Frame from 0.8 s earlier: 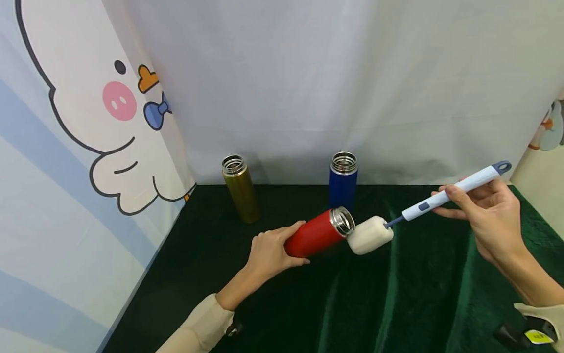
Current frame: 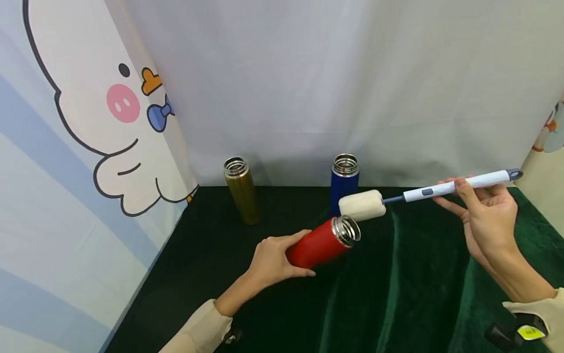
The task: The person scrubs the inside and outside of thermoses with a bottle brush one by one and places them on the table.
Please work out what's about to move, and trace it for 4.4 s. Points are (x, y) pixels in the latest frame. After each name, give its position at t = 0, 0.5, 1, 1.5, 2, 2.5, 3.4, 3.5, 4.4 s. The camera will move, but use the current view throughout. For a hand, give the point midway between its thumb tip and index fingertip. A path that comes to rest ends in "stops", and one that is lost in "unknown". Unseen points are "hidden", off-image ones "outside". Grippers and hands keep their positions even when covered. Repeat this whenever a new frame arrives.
red thermos: (323, 243) (313, 240) (323, 249) (312, 237) (308, 234) (319, 238) (305, 231) stops
bottle brush with white sponge head: (426, 192) (422, 200) (386, 199) (376, 232) (375, 248) (374, 236) (377, 254) stops
left hand: (308, 247) (310, 240) (317, 244) (308, 233) (303, 231) (311, 237) (298, 226) stops
right hand: (447, 181) (443, 185) (409, 197) (395, 222) (391, 227) (391, 222) (388, 233) stops

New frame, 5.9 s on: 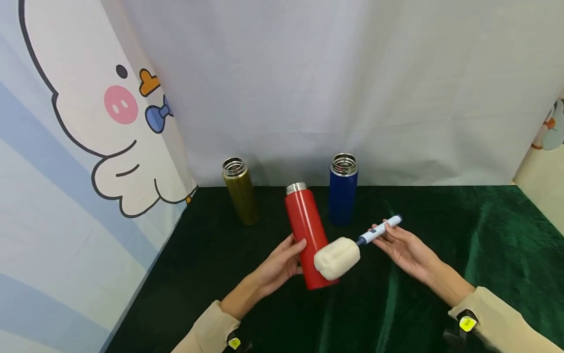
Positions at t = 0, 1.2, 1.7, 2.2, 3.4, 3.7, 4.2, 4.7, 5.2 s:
red thermos: (308, 235) (316, 253) (313, 238) (308, 237) (310, 234) (317, 240) (312, 235) (310, 234) (323, 246)
bottle brush with white sponge head: (366, 238) (365, 229) (366, 239) (375, 249) (373, 256) (367, 229) (370, 230) (379, 247) (366, 202)
left hand: (303, 231) (309, 237) (303, 230) (301, 227) (302, 226) (309, 234) (306, 233) (306, 231) (316, 242)
right hand: (376, 219) (376, 217) (377, 226) (382, 229) (379, 234) (379, 217) (383, 220) (388, 226) (381, 200)

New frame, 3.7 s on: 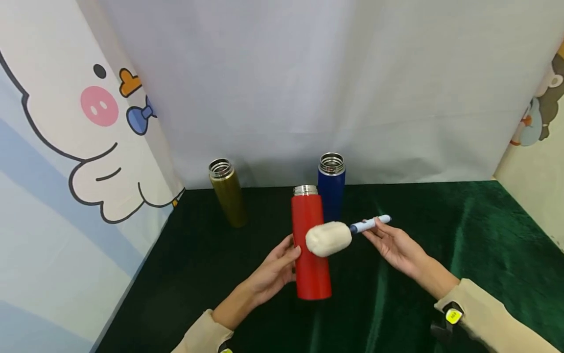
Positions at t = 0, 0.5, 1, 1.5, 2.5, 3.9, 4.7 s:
bottle brush with white sponge head: (356, 227) (358, 228) (368, 245) (355, 200) (365, 231) (364, 232) (359, 220)
right hand: (367, 215) (371, 219) (376, 224) (368, 198) (371, 209) stops

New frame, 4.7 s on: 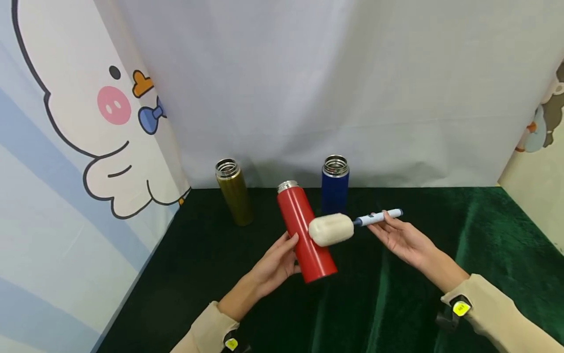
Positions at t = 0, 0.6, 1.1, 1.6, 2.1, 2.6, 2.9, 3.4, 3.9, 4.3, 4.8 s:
red thermos: (303, 230) (314, 239) (298, 229) (300, 227) (308, 240) (296, 223) (303, 231) (310, 244) (295, 225) (310, 241) (297, 229)
bottle brush with white sponge head: (361, 222) (359, 210) (354, 220) (361, 230) (354, 192) (358, 227) (359, 222) (356, 194) (359, 229) (354, 201) (353, 222)
left hand: (297, 226) (301, 231) (293, 227) (294, 225) (299, 233) (292, 224) (298, 228) (302, 237) (288, 220) (301, 235) (289, 223)
right hand: (374, 209) (371, 200) (365, 207) (364, 210) (367, 190) (366, 206) (368, 202) (372, 190) (365, 206) (370, 192) (364, 205)

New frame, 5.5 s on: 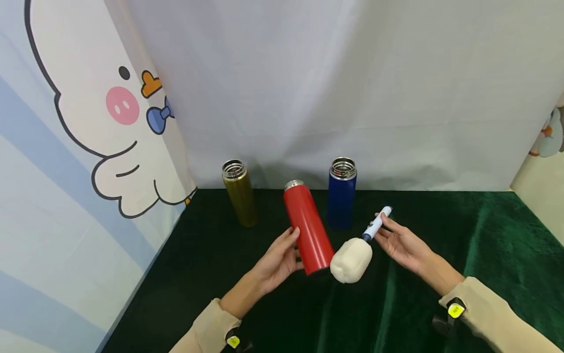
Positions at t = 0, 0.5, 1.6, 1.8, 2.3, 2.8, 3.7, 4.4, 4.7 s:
red thermos: (308, 227) (320, 246) (318, 244) (313, 239) (311, 232) (321, 244) (319, 241) (306, 230) (315, 233)
bottle brush with white sponge head: (369, 234) (363, 195) (365, 196) (362, 212) (373, 233) (363, 208) (367, 219) (374, 238) (370, 229)
left hand: (298, 223) (308, 234) (307, 232) (304, 228) (302, 225) (310, 237) (310, 235) (299, 222) (306, 226)
right hand: (370, 211) (375, 193) (376, 195) (374, 203) (376, 212) (377, 202) (379, 211) (376, 222) (376, 214)

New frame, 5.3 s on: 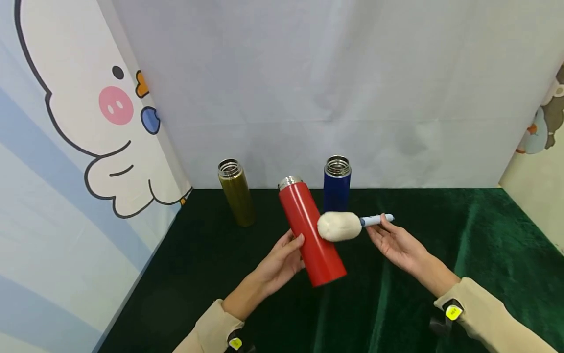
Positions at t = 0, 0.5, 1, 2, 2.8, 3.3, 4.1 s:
red thermos: (310, 231) (296, 222) (289, 224) (290, 235) (285, 208) (282, 191) (281, 191)
bottle brush with white sponge head: (364, 222) (373, 236) (369, 233) (371, 245) (374, 243) (382, 239) (399, 235)
left hand: (302, 225) (286, 217) (284, 220) (286, 232) (283, 208) (280, 191) (280, 197)
right hand: (371, 211) (379, 214) (377, 205) (376, 219) (381, 222) (390, 225) (408, 224)

